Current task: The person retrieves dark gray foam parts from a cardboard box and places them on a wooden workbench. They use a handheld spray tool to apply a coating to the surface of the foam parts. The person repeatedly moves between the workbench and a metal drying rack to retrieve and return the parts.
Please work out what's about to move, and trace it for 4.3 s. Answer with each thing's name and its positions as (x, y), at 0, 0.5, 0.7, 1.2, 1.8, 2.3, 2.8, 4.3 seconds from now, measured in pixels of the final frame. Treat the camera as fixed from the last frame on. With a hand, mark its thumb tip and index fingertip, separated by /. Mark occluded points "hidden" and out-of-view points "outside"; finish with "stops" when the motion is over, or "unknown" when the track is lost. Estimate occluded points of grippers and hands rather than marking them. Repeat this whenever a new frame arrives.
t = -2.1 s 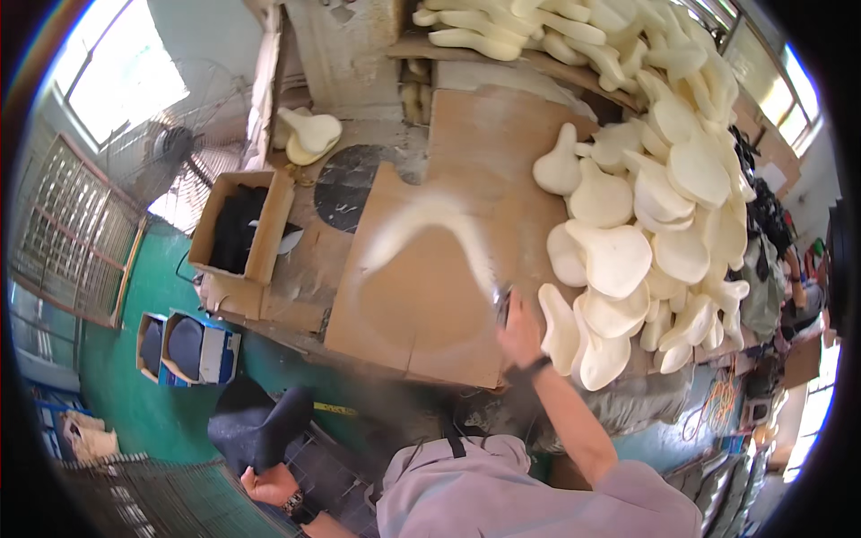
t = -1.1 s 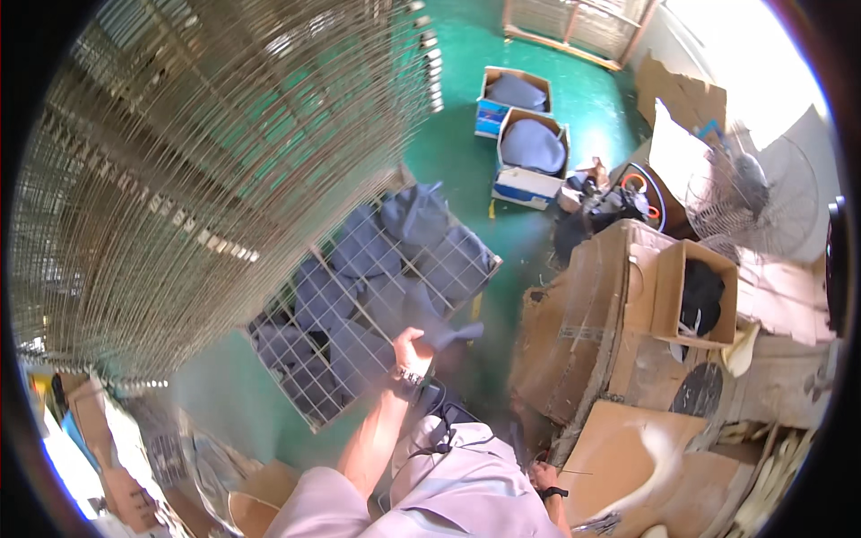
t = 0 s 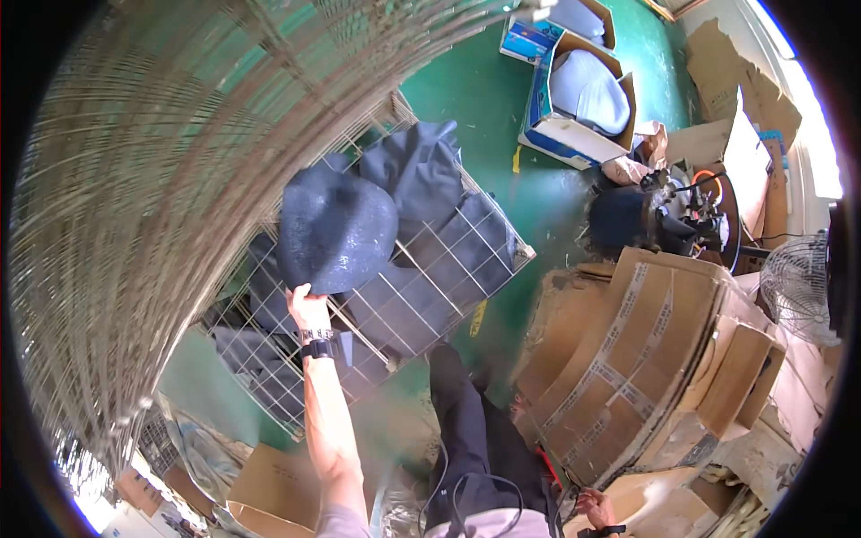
left hand: (305, 285)/(295, 268) (297, 275)/(294, 267) (298, 282)/(290, 291) (510, 379)/(514, 356) (474, 395)/(477, 373) (401, 403)/(398, 390) (436, 409)/(430, 392) unknown
right hand: (588, 501)/(583, 491) (571, 500)/(573, 492) (568, 489)/(569, 480) (579, 487)/(580, 474) (623, 478)/(627, 473) (661, 461)/(675, 450) (701, 406)/(709, 401) (748, 376)/(765, 372)

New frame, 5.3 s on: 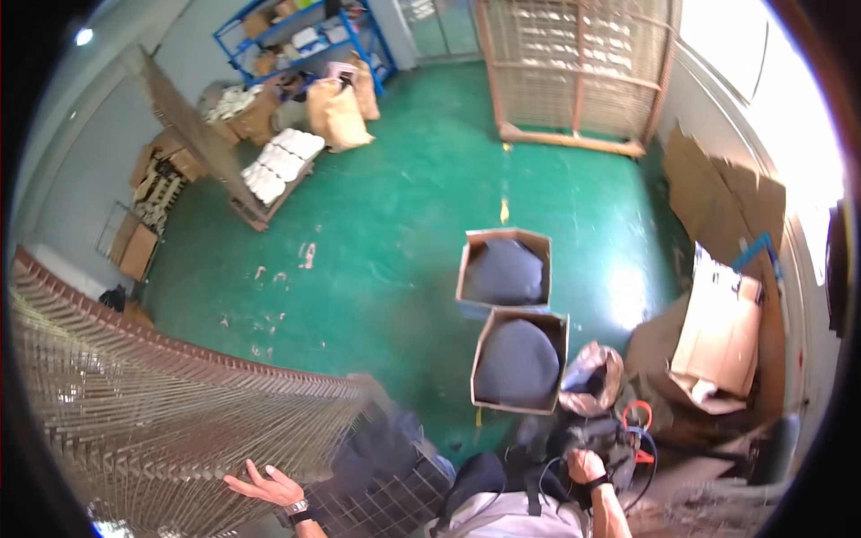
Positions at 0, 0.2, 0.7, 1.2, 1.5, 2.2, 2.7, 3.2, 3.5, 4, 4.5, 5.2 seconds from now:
left hand: (266, 468)/(244, 462) (270, 469)/(247, 464) (404, 432)/(390, 415) (448, 387)/(446, 392) (421, 401)/(420, 401) (446, 409)/(444, 409) stops
right hand: (569, 460)/(570, 460) (568, 446)/(566, 444) (571, 435)/(575, 438) (553, 433)/(554, 429) (539, 429)/(533, 430) (509, 387)/(522, 391) (523, 396)/(527, 400) (546, 371)/(559, 360) (540, 361)/(552, 353) (544, 358)/(547, 353) (544, 358)/(546, 353) (528, 365)/(536, 356)

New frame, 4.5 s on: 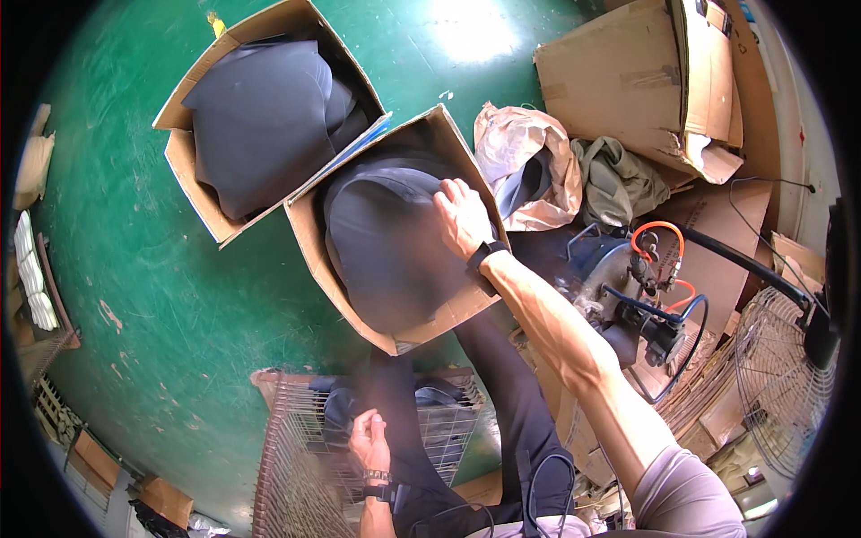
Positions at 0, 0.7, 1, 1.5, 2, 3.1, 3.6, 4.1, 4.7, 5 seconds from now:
stack of dark seat covers: (396, 242) (401, 251) (387, 326) (487, 474) (531, 495) (691, 488) (656, 534) outside (647, 536) (652, 524)
left hand: (376, 416)/(374, 412) (381, 415)/(379, 408) (368, 415)/(372, 392) (475, 458)/(487, 444) (570, 478)/(499, 423) (673, 498)/(678, 467) (659, 527)/(669, 494) (645, 533)/(656, 514) outside/(660, 532) (659, 531)/(666, 518)
right hand: (443, 212)/(439, 200) (426, 250)/(426, 217) (433, 390)/(428, 361) (513, 499)/(509, 498) (553, 532)/(562, 529) (659, 523)/(662, 525) outside outside (616, 537)/(617, 527) (615, 533)/(620, 525)

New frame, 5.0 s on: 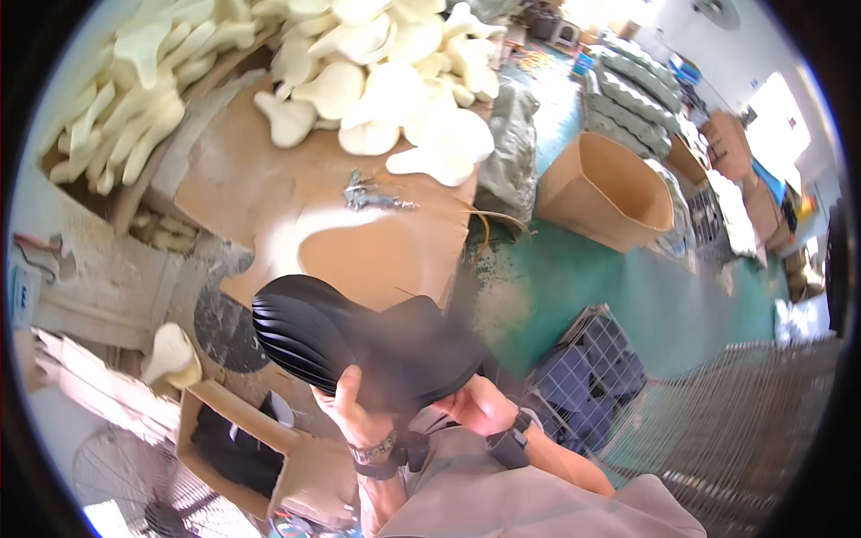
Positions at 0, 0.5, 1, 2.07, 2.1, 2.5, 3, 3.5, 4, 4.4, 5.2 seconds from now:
stack of dark seat covers: (370, 343) (372, 319) (413, 264) (346, 271) (346, 271) (357, 273) (367, 284) stops
left hand: (353, 375)/(325, 339) (374, 369)/(357, 360) (396, 360)/(401, 326) (358, 319)/(340, 328) (358, 319)/(340, 327) (370, 319)/(349, 329) (389, 326)/(360, 346) (333, 285)/(310, 291) (333, 282)/(312, 296) stops
right hand: (456, 367)/(437, 365) (426, 276)/(413, 274) (412, 238)/(396, 231) (399, 255)/(400, 256) (398, 254)/(400, 255) (409, 257)/(408, 258) (424, 267)/(423, 269) (429, 257)/(445, 253) (340, 251)/(331, 237) (342, 251)/(333, 238) (346, 256)/(336, 239)

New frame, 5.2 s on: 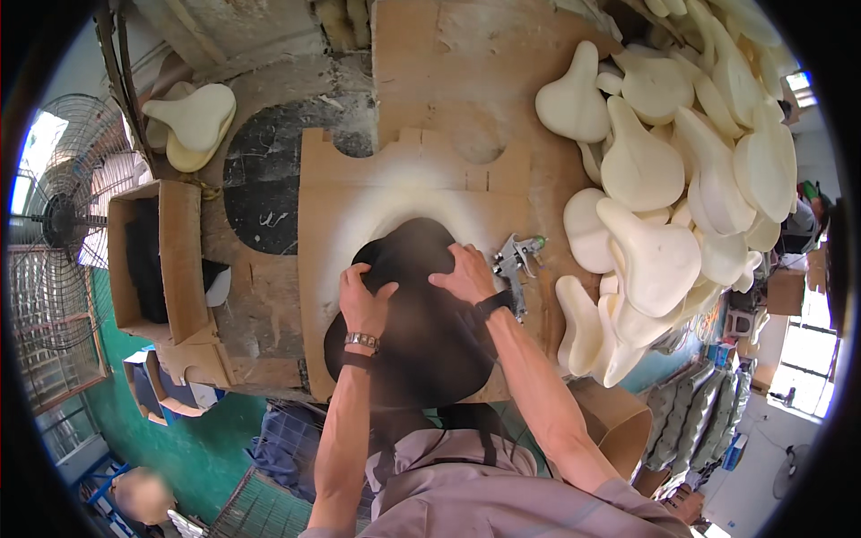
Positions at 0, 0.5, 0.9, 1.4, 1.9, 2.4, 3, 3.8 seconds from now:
left hand: (391, 286)/(366, 269) (390, 286)/(367, 269) (389, 289)/(364, 270) (390, 296)/(356, 262) (398, 297)/(364, 260) (399, 283)/(374, 261) (401, 279)/(377, 260) (400, 275)/(380, 257)
right hand: (435, 278)/(451, 249) (428, 280)/(445, 255) (428, 281)/(440, 256) (422, 304)/(423, 284) (441, 267)/(453, 247) (442, 263)/(456, 238) stops

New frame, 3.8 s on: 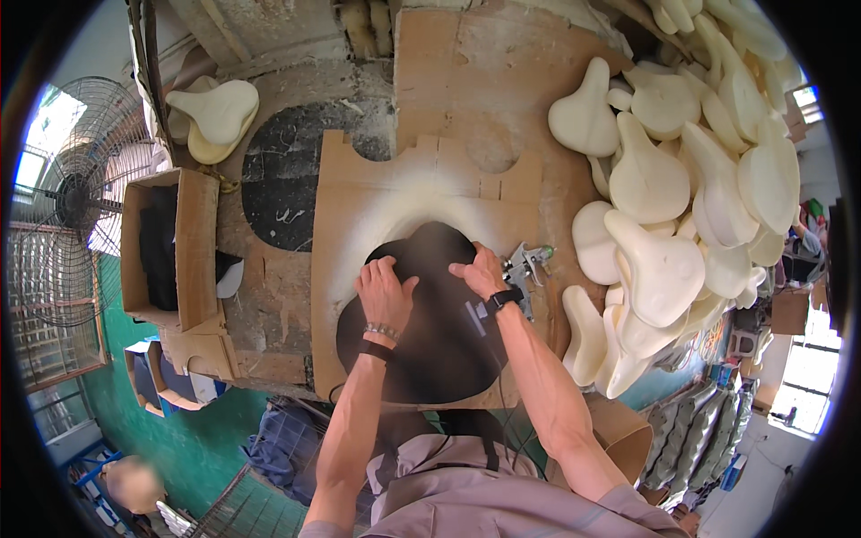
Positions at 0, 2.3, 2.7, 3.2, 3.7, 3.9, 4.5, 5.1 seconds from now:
stack of dark seat covers: (424, 316) (423, 341) (400, 376) (419, 306) (408, 312) (404, 313) (389, 349) (358, 401)
left hand: (411, 278)/(394, 259) (381, 312)/(358, 292) (373, 374)/(362, 346) (383, 323)/(351, 302) (384, 339)/(347, 316) (385, 338)/(347, 321) (369, 355)/(332, 343) outside
right hand: (454, 266)/(467, 245) (404, 301)/(413, 275) (436, 367)/(440, 342) (431, 244)/(450, 216) (432, 246)/(456, 215) (436, 240)/(465, 202) (430, 327)/(427, 304) (433, 333)/(432, 312)

